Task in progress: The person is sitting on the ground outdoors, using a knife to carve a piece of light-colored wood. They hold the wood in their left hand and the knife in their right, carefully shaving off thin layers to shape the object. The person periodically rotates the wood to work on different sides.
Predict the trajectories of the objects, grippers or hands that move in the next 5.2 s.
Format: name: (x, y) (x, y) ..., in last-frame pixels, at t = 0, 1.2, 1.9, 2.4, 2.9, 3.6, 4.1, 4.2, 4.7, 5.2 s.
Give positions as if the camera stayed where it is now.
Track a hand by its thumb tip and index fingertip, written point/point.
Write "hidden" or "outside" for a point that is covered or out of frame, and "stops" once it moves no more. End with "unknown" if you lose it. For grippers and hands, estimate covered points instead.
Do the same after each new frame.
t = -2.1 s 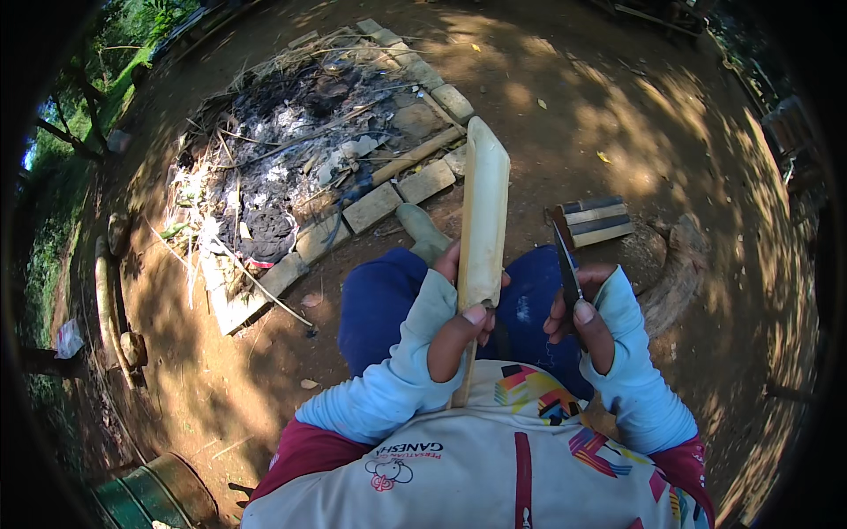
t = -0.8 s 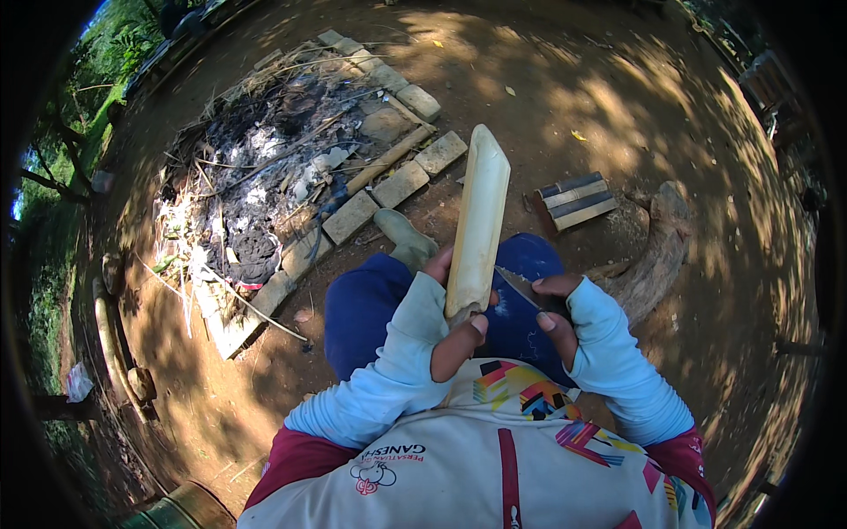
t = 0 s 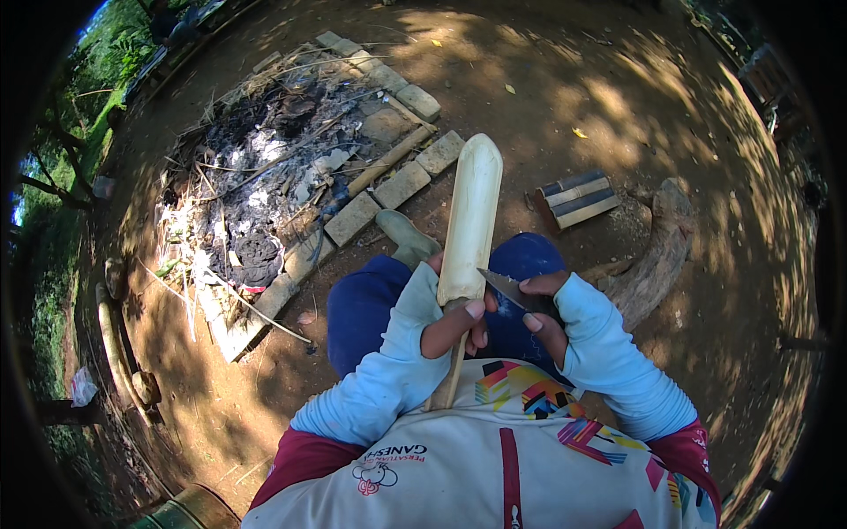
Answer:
pale carved bamboo piece: (470, 231) (463, 238) (387, 199) (430, 200) (643, 278) (672, 238) (658, 230) (660, 232) (647, 222) (658, 228)
small carving knife: (519, 295) (520, 280) (627, 233) (546, 305) (669, 325) (680, 271) (677, 260) stops
left hand: (483, 301)/(474, 272) (475, 309)/(467, 274) (355, 231)/(368, 210) (434, 246)/(431, 236) (616, 291)/(619, 281) (642, 242)/(637, 239) (625, 235)/(624, 229) (629, 240)/(627, 235) (624, 214)/(612, 219) (636, 225)/(620, 229)
right hand: (532, 318)/(530, 288) (532, 301)/(533, 273) (626, 248)/(625, 229) (554, 323)/(560, 290) (666, 334)/(672, 323) (680, 280)/(679, 278) (676, 274)/(674, 280) (677, 276)/(675, 282) (672, 269)/(670, 272) (668, 269)/(666, 272)

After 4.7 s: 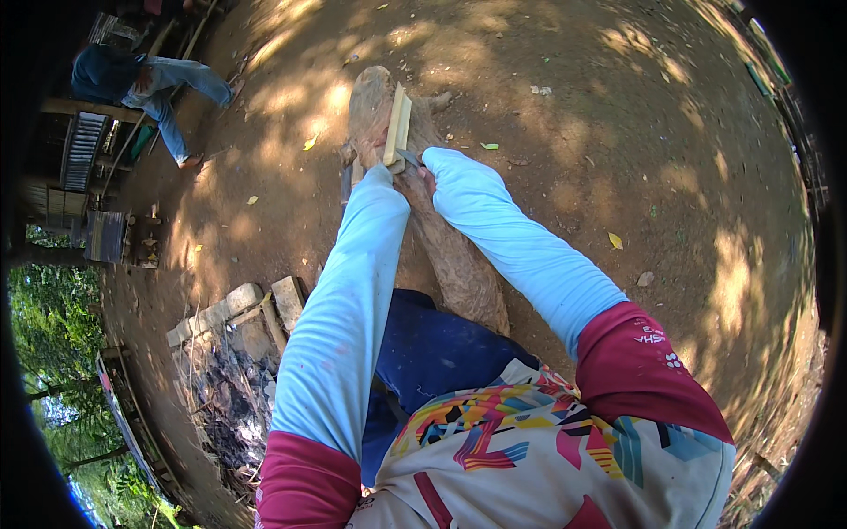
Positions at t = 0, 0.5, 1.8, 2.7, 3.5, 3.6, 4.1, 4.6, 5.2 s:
small carving knife: (414, 163) (416, 163) (415, 150) (416, 159) (414, 152) (422, 149) (422, 133) (412, 149) (422, 156)
left hand: (376, 168)/(381, 179) (382, 172)/(386, 187) (382, 171)/(395, 175) (390, 176)/(395, 190) (379, 158)/(385, 165) (386, 163)/(385, 171) (383, 171)/(375, 170) (379, 165)/(367, 169) (392, 165)/(389, 156)
right hand: (429, 172)/(434, 171) (428, 174)/(434, 174) (429, 163)/(438, 165) (430, 171)/(441, 173) (435, 163)/(444, 164) (432, 162)/(443, 163) (434, 150)/(441, 152) (425, 162)/(433, 161) (433, 166)/(438, 171)

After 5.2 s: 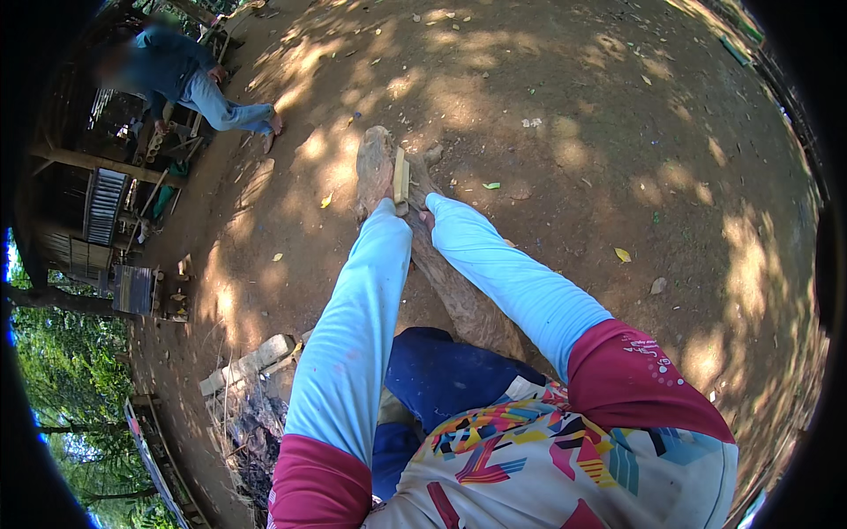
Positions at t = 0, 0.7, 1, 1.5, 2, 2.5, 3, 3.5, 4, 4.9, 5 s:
small carving knife: (420, 208) (413, 202) (410, 197) (412, 200) (412, 187) (411, 181) (415, 173) (424, 194) (419, 207) (417, 192) (423, 200)
left hand: (395, 218)/(393, 210) (393, 217)/(384, 217) (390, 197)/(391, 209) (384, 195)/(391, 215) (382, 196)/(393, 211) (394, 210)/(392, 211) (397, 206)/(388, 220) (392, 200)/(390, 218) (393, 197)/(392, 218) (378, 207)/(379, 221) (397, 200)/(394, 216)
right hand: (430, 215)/(435, 218) (425, 206)/(427, 212) (422, 190)/(415, 201) (420, 197)/(418, 203) (422, 182)/(417, 193) (422, 172)/(414, 181) (415, 173)/(414, 183) (429, 196)/(431, 194) (427, 211)/(431, 214) (420, 198)/(421, 199) (434, 208)/(438, 203)

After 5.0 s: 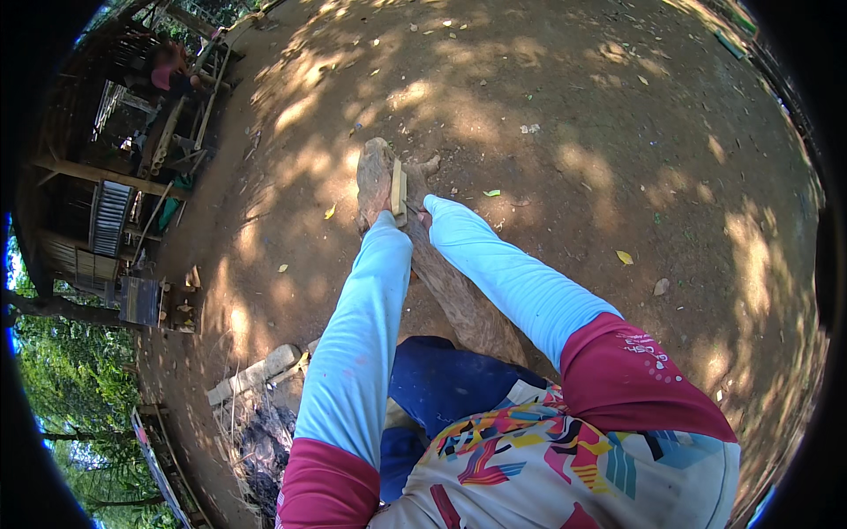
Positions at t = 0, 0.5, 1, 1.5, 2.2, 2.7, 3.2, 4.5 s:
pale carved bamboo piece: (398, 193) (388, 198) (394, 192) (397, 194) (398, 192) (378, 216) (347, 262) (312, 333)
small carving knife: (416, 212) (403, 211) (409, 200) (412, 205) (413, 194) (403, 195) (359, 240) (332, 287)
left hand: (391, 212)/(389, 228) (387, 224)/(380, 228) (375, 216)/(374, 232) (386, 217)/(383, 231) (385, 214)/(379, 226) (392, 259)/(385, 239) (367, 324)/(336, 289) (356, 394)/(311, 359)
right hand: (427, 219)/(431, 214) (417, 209)/(415, 219) (413, 204)/(410, 207) (420, 213)/(425, 210) (419, 192)/(415, 206) (399, 221)/(418, 211) (359, 250)/(365, 243) (323, 324)/(331, 308)

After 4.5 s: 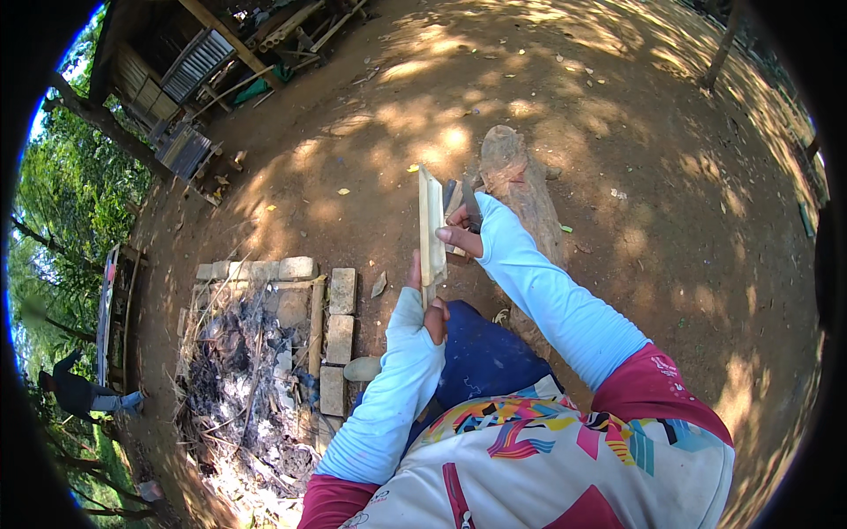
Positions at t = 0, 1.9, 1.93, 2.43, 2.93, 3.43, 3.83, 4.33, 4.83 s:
pale carved bamboo piece: (430, 233) (514, 180) stops
small carving knife: (471, 206) (526, 187) stops
left hand: (434, 308)/(411, 255) (503, 204)/(500, 197) (503, 204)/(499, 197) (504, 205)/(501, 196) (505, 203)/(500, 204) stops
right hand: (444, 231)/(455, 224) (536, 194)/(541, 197) (536, 193)/(541, 197) (537, 190)/(542, 196) (536, 194)/(541, 198) (536, 194)/(542, 199) (536, 197)/(537, 196) stops

